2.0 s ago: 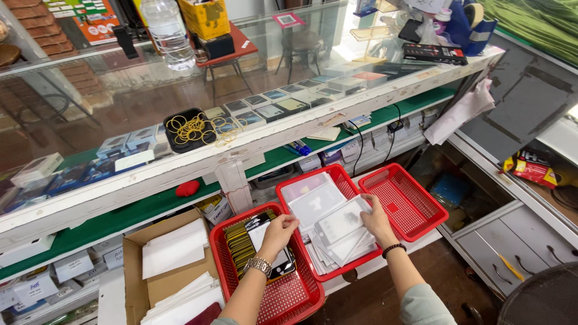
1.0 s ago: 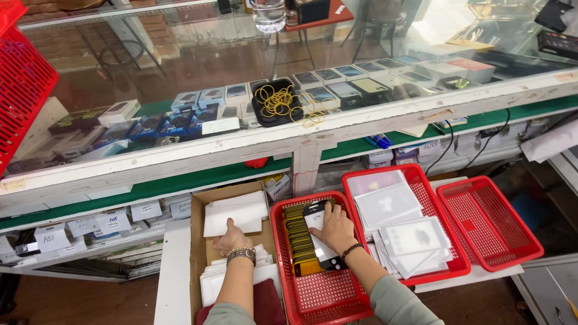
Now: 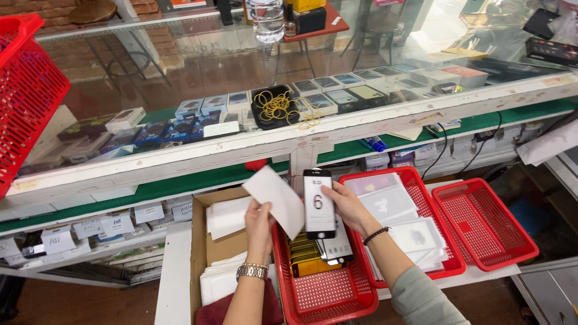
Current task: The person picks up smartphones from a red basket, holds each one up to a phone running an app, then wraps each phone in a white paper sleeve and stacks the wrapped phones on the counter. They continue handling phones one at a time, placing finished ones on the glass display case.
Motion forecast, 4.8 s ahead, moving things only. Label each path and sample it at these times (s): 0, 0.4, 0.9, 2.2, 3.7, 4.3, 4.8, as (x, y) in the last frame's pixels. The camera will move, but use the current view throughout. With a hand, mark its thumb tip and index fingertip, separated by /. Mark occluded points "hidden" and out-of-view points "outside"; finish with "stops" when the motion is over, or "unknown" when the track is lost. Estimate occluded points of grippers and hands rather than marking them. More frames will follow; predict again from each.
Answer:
black-edged screen protector marked 6: (319, 204) (360, 193) (387, 187) hidden hidden hidden hidden
black-edged screen protector with rhino logo: (336, 242) (336, 242) (336, 242) (336, 242) (328, 216) (373, 164) (361, 185)
white paper sleeve: (275, 200) (307, 219) (334, 227) (409, 233) (417, 239) stops
white paper sleeve: (230, 217) (230, 217) (230, 217) (230, 217) (269, 198) (325, 214) (330, 228)
left hand: (268, 203)/(267, 195) (301, 200)/(301, 201) (331, 218)/(327, 213) (325, 213)/(319, 210) (259, 181)/(263, 180) (324, 207)/(324, 207) (330, 206)/(334, 205)
right hand: (323, 190)/(318, 189) (345, 174)/(343, 166) (363, 166)/(359, 155) (427, 227)/(429, 210) (330, 212)/(335, 206) (372, 172)/(373, 161) (363, 185)/(366, 165)

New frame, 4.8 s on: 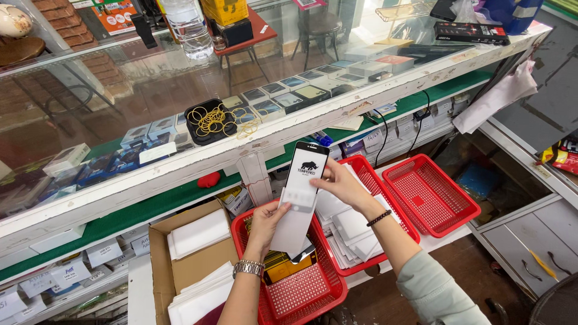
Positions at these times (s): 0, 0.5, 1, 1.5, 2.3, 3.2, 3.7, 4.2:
black-edged screen protector marked 5D: (287, 233) (287, 233) (287, 233) (281, 229) (287, 217) (305, 162) (293, 185) hidden
white paper sleeve: (292, 226) (326, 229) (374, 215) stops
white paper sleeve: (199, 234) (199, 234) (199, 234) (199, 234) (190, 240) (287, 213) (285, 233) (294, 232)
left hand: (289, 205)/(293, 203) (328, 202)/(330, 205) (266, 219)/(259, 216) (191, 236)/(200, 246) (188, 245)/(186, 245) (286, 214)/(284, 211) (275, 212)/(283, 215) (292, 201)/(297, 207)
right hand: (314, 178)/(314, 159) (338, 207)/(337, 190) (331, 213)/(332, 200) (287, 243)/(301, 214) (298, 214)/(305, 210) (312, 165)/(312, 147) (302, 183)/(302, 166) (305, 198)/(302, 188)

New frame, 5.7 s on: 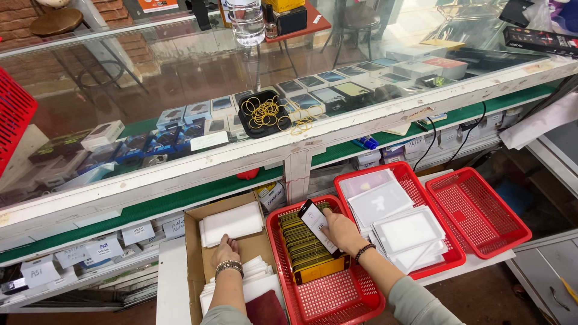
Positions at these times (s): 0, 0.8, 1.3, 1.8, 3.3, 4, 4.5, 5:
black-edged screen protector with white label: (321, 227) (307, 205) (342, 162) (357, 171) hidden hidden hidden hidden
white paper sleeve: (232, 223) (233, 217) (304, 220) (331, 231) (398, 239) (400, 255) (388, 250) (389, 252)
left hand: (224, 228)/(227, 233) (238, 222)/(241, 224) (297, 207)/(298, 205) (324, 213)/(326, 209) (362, 222)/(363, 200) (357, 241)/(365, 204) (347, 238)/(361, 201) (381, 271)/(364, 233)
right hand: (323, 229)/(328, 216) (310, 205)/(307, 192) (341, 169)/(337, 155) (357, 176)/(353, 162) (377, 236)/(380, 215) (386, 291)/(377, 232) (384, 278)/(372, 229) (386, 275)/(370, 231)

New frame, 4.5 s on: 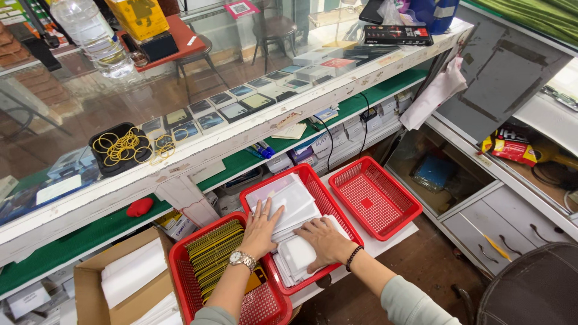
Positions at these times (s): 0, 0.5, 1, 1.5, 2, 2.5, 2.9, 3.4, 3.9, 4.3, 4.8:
white paper sleeve: hidden hidden hidden hidden hidden hidden hidden hidden hidden (295, 233) (300, 217)
white paper sleeve: (305, 248) (305, 251) (306, 252) (306, 252) (306, 252) (306, 252) (306, 252) (310, 239) (300, 232) (243, 246) (244, 269)
left hand: (276, 245)/(282, 205) (306, 270)/(288, 236) (278, 234)/(276, 207) (218, 205)/(209, 190) (142, 164)/(137, 157) (195, 201)/(191, 187) (296, 238)/(293, 230) (302, 248)/(289, 230) (299, 236)/(282, 217) (245, 240)/(241, 231) (220, 252)/(249, 243)
right hand: (311, 276)/(296, 231) (314, 272)/(294, 233) (299, 220)/(299, 195) (233, 183)/(232, 179) (175, 143)/(173, 131) (199, 121)/(201, 118) (314, 215)/(325, 204) (315, 227)/(320, 208) (315, 215)/(319, 206) (310, 243)/(323, 208) (309, 201)/(315, 193)

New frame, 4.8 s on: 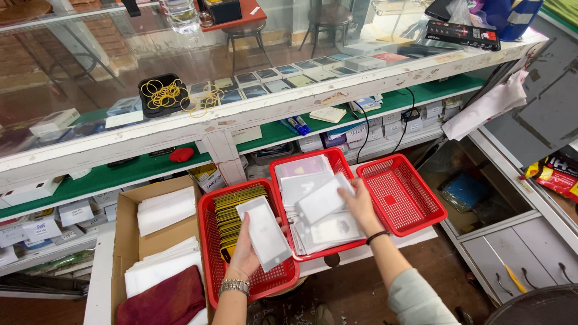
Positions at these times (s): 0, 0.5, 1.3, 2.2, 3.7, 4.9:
white paper sleeve: (332, 228) (332, 228) (337, 208) (268, 229) hidden hidden
white paper sleeve: (325, 199) (297, 229) hidden hidden hidden hidden
left hand: (245, 214)/(271, 213) (292, 221)/(310, 222) (305, 199)/(291, 174) (254, 211)/(279, 210) (263, 213)/(280, 210) (265, 209)/(279, 202)
right hand: (336, 187)/(343, 181) (337, 211)/(355, 197) (347, 185)/(342, 179) (346, 189)/(347, 191) (273, 228)/(269, 224) (335, 215)/(351, 203)

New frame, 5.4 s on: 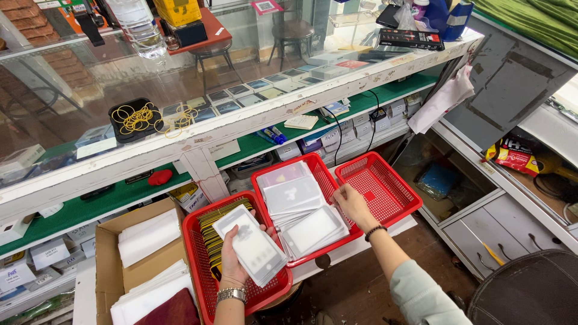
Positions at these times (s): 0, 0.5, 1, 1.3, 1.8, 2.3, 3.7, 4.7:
stack of sleeved screen protectors: (251, 245) (260, 249) (259, 247) (254, 252) (256, 249) (264, 247) (301, 251) (262, 241)
screen protector in white sleeve: hidden hidden hidden hidden hidden (321, 230) (299, 240) (262, 238)
left hand: (236, 228)/(255, 214) (238, 223)/(268, 219) (238, 221)/(265, 218) (232, 229)/(258, 222) (234, 225)/(260, 220) (245, 222)/(271, 220) (283, 218)/(315, 220) (245, 221)/(265, 217)
right hand: (335, 194)/(336, 196) (325, 216)/(334, 196) (305, 249)/(296, 220) (291, 240)/(294, 213) (295, 246)/(295, 226) (295, 253)/(298, 223) (311, 205)/(310, 197) (334, 189)/(336, 186)

